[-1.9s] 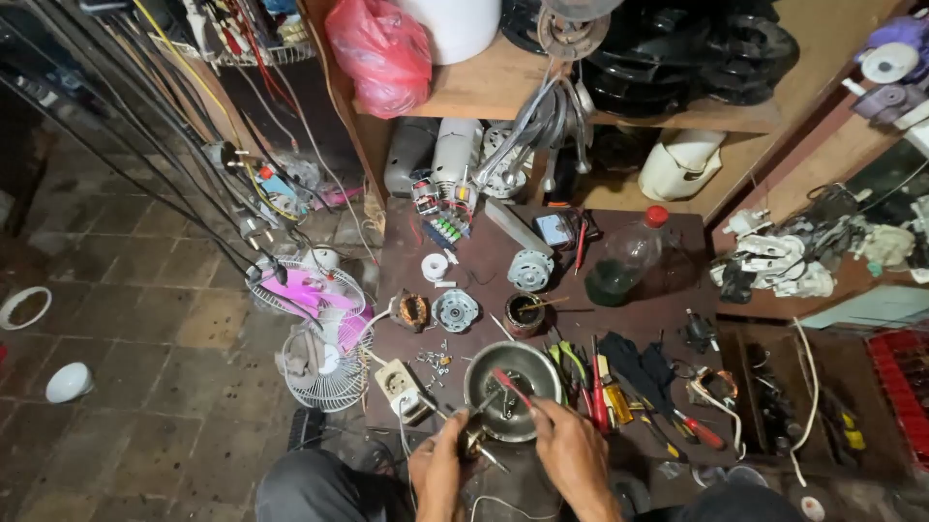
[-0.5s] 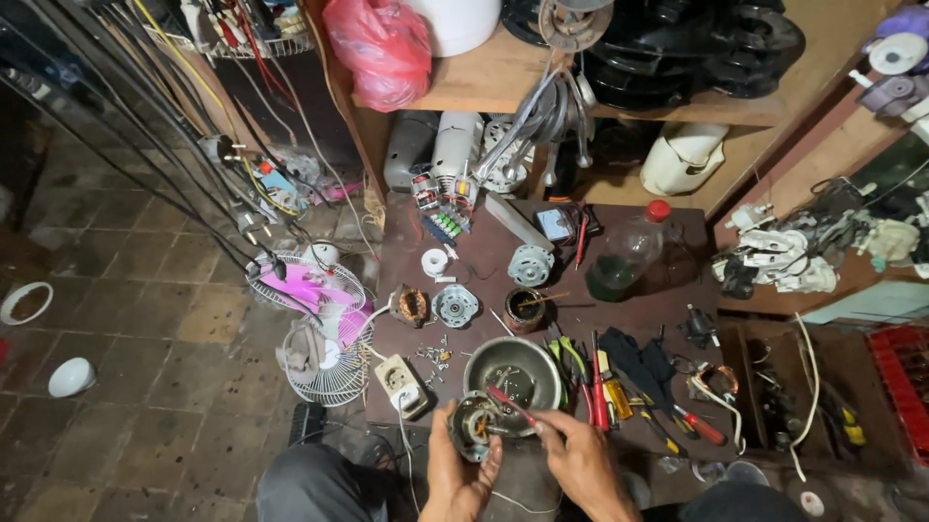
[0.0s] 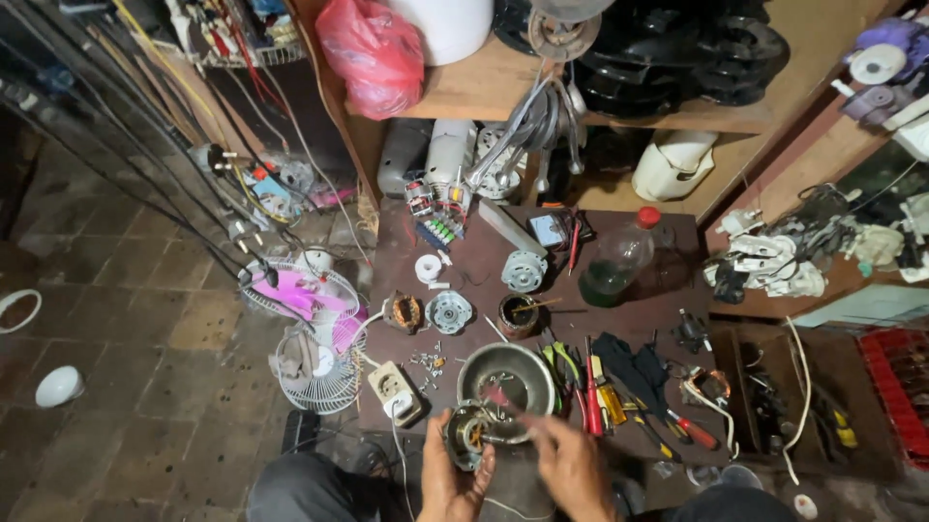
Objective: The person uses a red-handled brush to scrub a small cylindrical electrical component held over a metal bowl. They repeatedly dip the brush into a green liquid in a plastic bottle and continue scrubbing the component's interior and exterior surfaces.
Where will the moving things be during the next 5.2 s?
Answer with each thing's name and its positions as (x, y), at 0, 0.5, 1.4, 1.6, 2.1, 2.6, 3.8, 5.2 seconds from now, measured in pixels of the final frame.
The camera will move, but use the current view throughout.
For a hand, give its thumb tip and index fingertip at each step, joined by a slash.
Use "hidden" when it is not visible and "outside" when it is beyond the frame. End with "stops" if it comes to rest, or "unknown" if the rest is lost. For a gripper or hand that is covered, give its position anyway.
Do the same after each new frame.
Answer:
red-handled brush: (518, 412) (522, 405) (542, 410) (537, 410) (536, 410) (538, 410) (545, 400) (540, 384)
gray metal motor end housing: (466, 435) (464, 438) (473, 410) (480, 411) (477, 418) (483, 418) (478, 412) (473, 442)
motor rotor with steel shaft: (473, 435) (473, 439) (480, 429) (487, 428) (477, 436) (483, 434) (483, 429) (473, 459)
left hand: (448, 408)/(470, 421) (450, 409)/(470, 422) (457, 413)/(474, 407) (466, 412)/(482, 405) (472, 424)/(475, 415) (480, 435)/(486, 411) (463, 417)/(484, 396) (480, 446)/(471, 420)
right hand: (535, 435)/(524, 419) (540, 426)/(532, 416) (554, 415)/(545, 413) (548, 412)/(539, 410) (552, 405)/(544, 411) (543, 407)/(537, 411) (556, 396)/(551, 400) (555, 393)/(554, 384)

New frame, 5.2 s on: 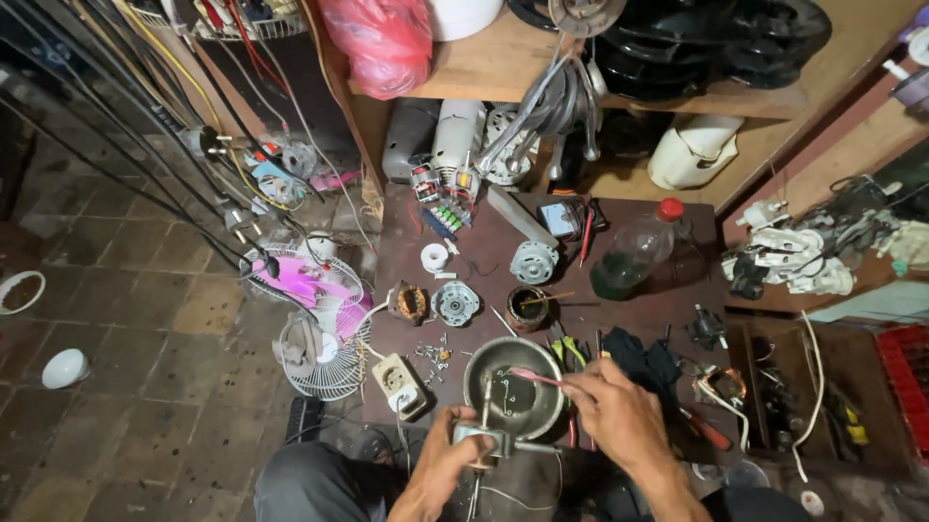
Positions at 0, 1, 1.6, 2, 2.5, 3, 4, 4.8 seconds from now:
red-handled brush: (550, 381) (541, 415) (558, 402) (558, 411) (549, 397) (533, 405) (537, 396) (536, 395)
gray metal motor end housing: (480, 441) (492, 407) (494, 411) (500, 419) (497, 412) (489, 398) (493, 406) (486, 408)
motor rotor with steel shaft: (480, 458) (495, 404) (497, 408) (506, 418) (503, 409) (493, 393) (493, 406) (477, 419)
left hand: (488, 445)/(478, 416) (514, 438)/(483, 382) (508, 446)/(487, 384) (506, 457)/(505, 388) (504, 455)/(499, 387) (517, 419)/(481, 380) (521, 434)/(475, 389) (509, 431)/(487, 396)
right hand: (566, 391)/(565, 382) (566, 427)/(550, 416) (572, 410)/(562, 403) (577, 414)/(563, 409) (561, 401)/(551, 396) (558, 415)/(544, 406) (567, 428)/(551, 405) (560, 416)/(544, 407)

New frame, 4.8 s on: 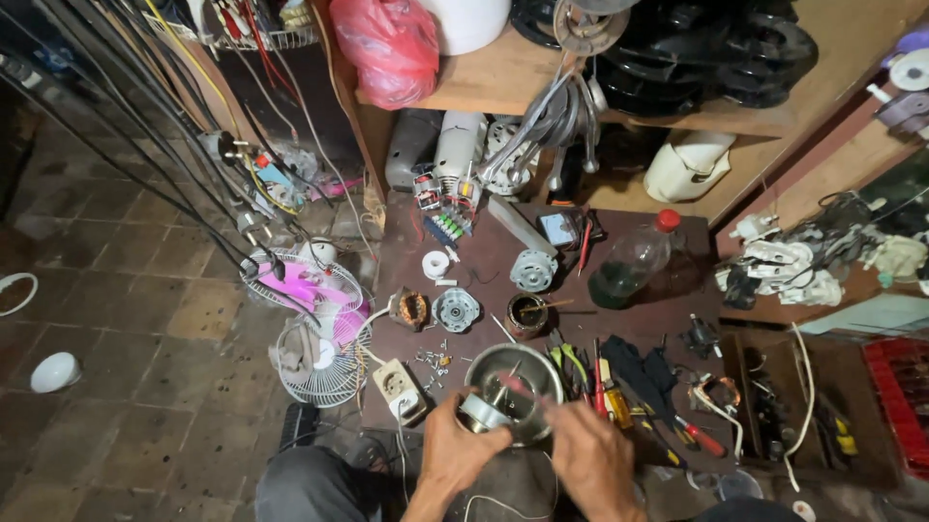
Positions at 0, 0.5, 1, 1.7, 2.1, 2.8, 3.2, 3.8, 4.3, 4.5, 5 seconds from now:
red-handled brush: (536, 400) (541, 398) (533, 402) (524, 412) (537, 393) (537, 403) (529, 421) (545, 405) (559, 408) stops
gray metal motor end housing: (486, 412) (502, 408) (492, 414) (484, 420) (486, 426) (482, 425) (486, 424) (473, 397) (504, 410) stops
motor rotor with steel shaft: (478, 423) (480, 426) (482, 428) (474, 439) (480, 446) (473, 440) (480, 434) (478, 414) (515, 434) (515, 436) (522, 431)
left hand: (509, 435)/(487, 401) (520, 431)/(488, 391) (484, 402)/(498, 417) (463, 397)/(517, 430) (469, 406)/(518, 436) (505, 453)/(470, 406) (511, 445)/(470, 393) (453, 393)/(469, 395) (482, 419)/(500, 391) (471, 413)/(491, 391) (485, 421)/(498, 389)
right hand: (559, 421)/(543, 412) (568, 427)/(551, 403) (553, 425)/(541, 408) (550, 423)/(540, 417) (558, 410)/(550, 393) (564, 425)/(552, 407) (554, 436)/(544, 426) (534, 407)/(530, 392) (515, 430)/(503, 424) (508, 455)/(518, 430) (520, 451)/(530, 425)

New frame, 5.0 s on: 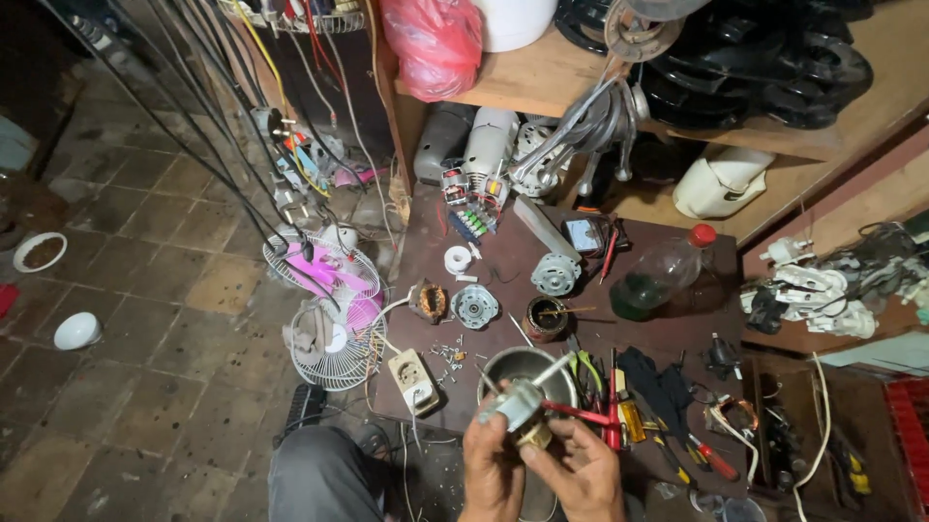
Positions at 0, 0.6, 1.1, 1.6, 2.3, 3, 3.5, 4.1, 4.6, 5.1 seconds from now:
red-handled brush: (578, 413) (578, 413) (578, 413) (578, 413) (578, 413) (578, 413) (578, 413) (578, 413) (569, 409) (560, 405)
gray metal motor end housing: (515, 406) (546, 424) (549, 437) (566, 440) (550, 418) (447, 374) (492, 395) stops
motor rotor with steel shaft: (534, 432) (537, 410) (538, 425) (554, 430) (570, 441) (590, 434) (637, 374) (626, 340) stops
left hand: (502, 418)/(515, 387) (514, 399)/(512, 386) (495, 382)/(487, 385) (462, 343)/(467, 358) (556, 432)/(531, 392) (434, 363)/(459, 347) (457, 376)/(507, 380) (459, 389)/(500, 382) (464, 400)/(490, 378) (469, 400)/(490, 380)
right hand: (531, 452)/(541, 427) (561, 441)/(559, 415) (571, 444)/(560, 421) (589, 449)/(581, 416) (558, 446)/(570, 416) (593, 451)/(592, 422) (625, 379)/(645, 368) (622, 355)/(629, 332) (569, 409)/(543, 402) (568, 429)/(561, 418)

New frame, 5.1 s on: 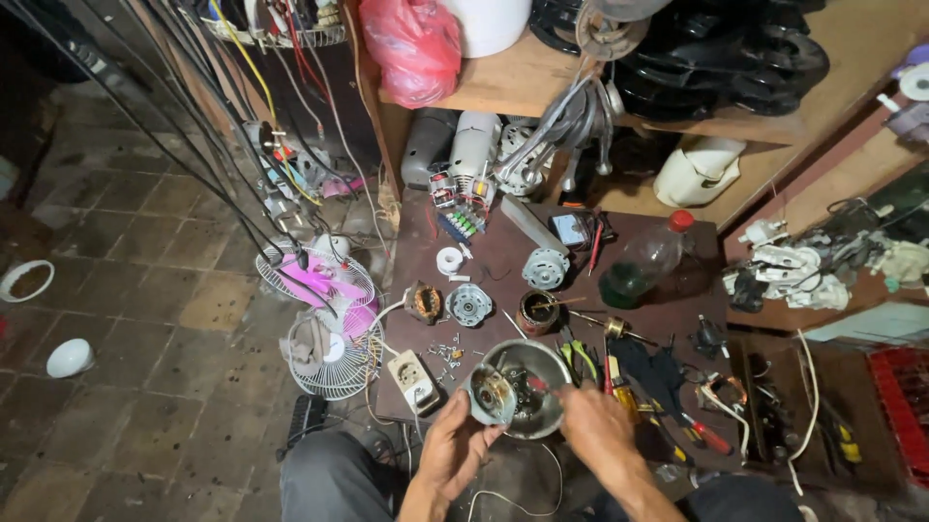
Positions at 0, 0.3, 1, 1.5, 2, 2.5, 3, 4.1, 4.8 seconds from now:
red-handled brush: (557, 394) (545, 400) (562, 392) (549, 402) (551, 404) (541, 397) (534, 399) stops
gray metal motor end housing: (491, 396) (505, 401) (513, 395) (524, 391) (525, 386) (526, 386) (523, 386) (515, 380) (520, 389)
left hand: (469, 395)/(488, 376) (491, 384)/(512, 393) (495, 388)/(507, 365) (505, 381)/(519, 364) (508, 375)/(520, 379) (499, 383)/(519, 370) (496, 386)/(520, 372) (487, 383)/(514, 382) (496, 381)/(514, 384)
right hand: (567, 418)/(560, 409) (564, 420)/(559, 403) (573, 419)/(562, 399) (559, 416)/(550, 407) (565, 422)/(556, 408) (559, 420)/(544, 404) (548, 426)/(539, 408) (553, 436)/(542, 422) (547, 433)/(536, 407)

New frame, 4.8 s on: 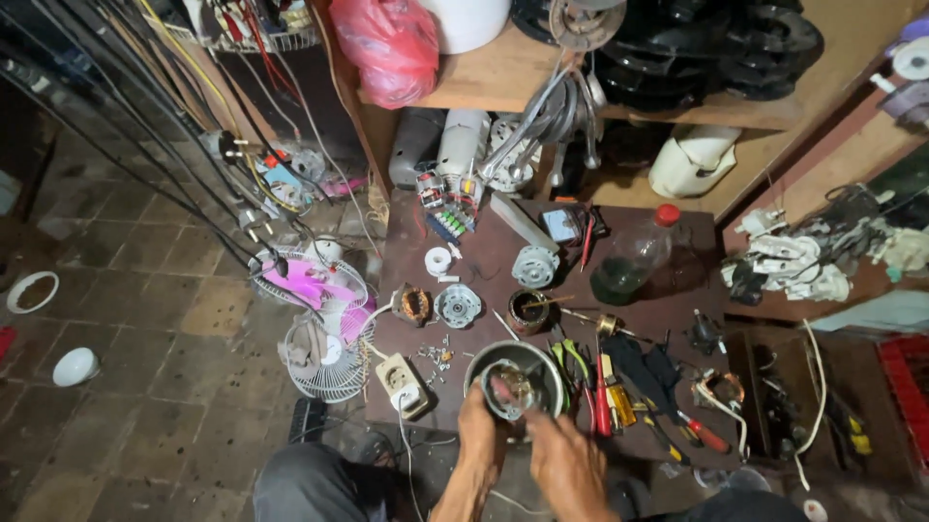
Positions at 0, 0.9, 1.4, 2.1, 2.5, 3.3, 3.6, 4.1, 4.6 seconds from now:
red-handled brush: (517, 406) (533, 402) (526, 401) (524, 398) (518, 371) (551, 396) (553, 404) (552, 398) (537, 384)
left hand: (484, 383)/(502, 385) (475, 378)/(496, 360) (495, 376)/(511, 364) (474, 366)/(508, 381) (488, 369)/(506, 386) (516, 399)/(499, 364) (535, 407)/(511, 363) (536, 400)/(505, 364) (536, 398)/(508, 365)
right hand: (537, 434)/(525, 408) (550, 420)/(547, 410) (544, 417)/(538, 404) (548, 412)/(540, 401) (559, 366)/(527, 362) (563, 410)/(558, 416) (577, 425)/(568, 410) (571, 429)/(567, 410) (555, 406)/(552, 391)

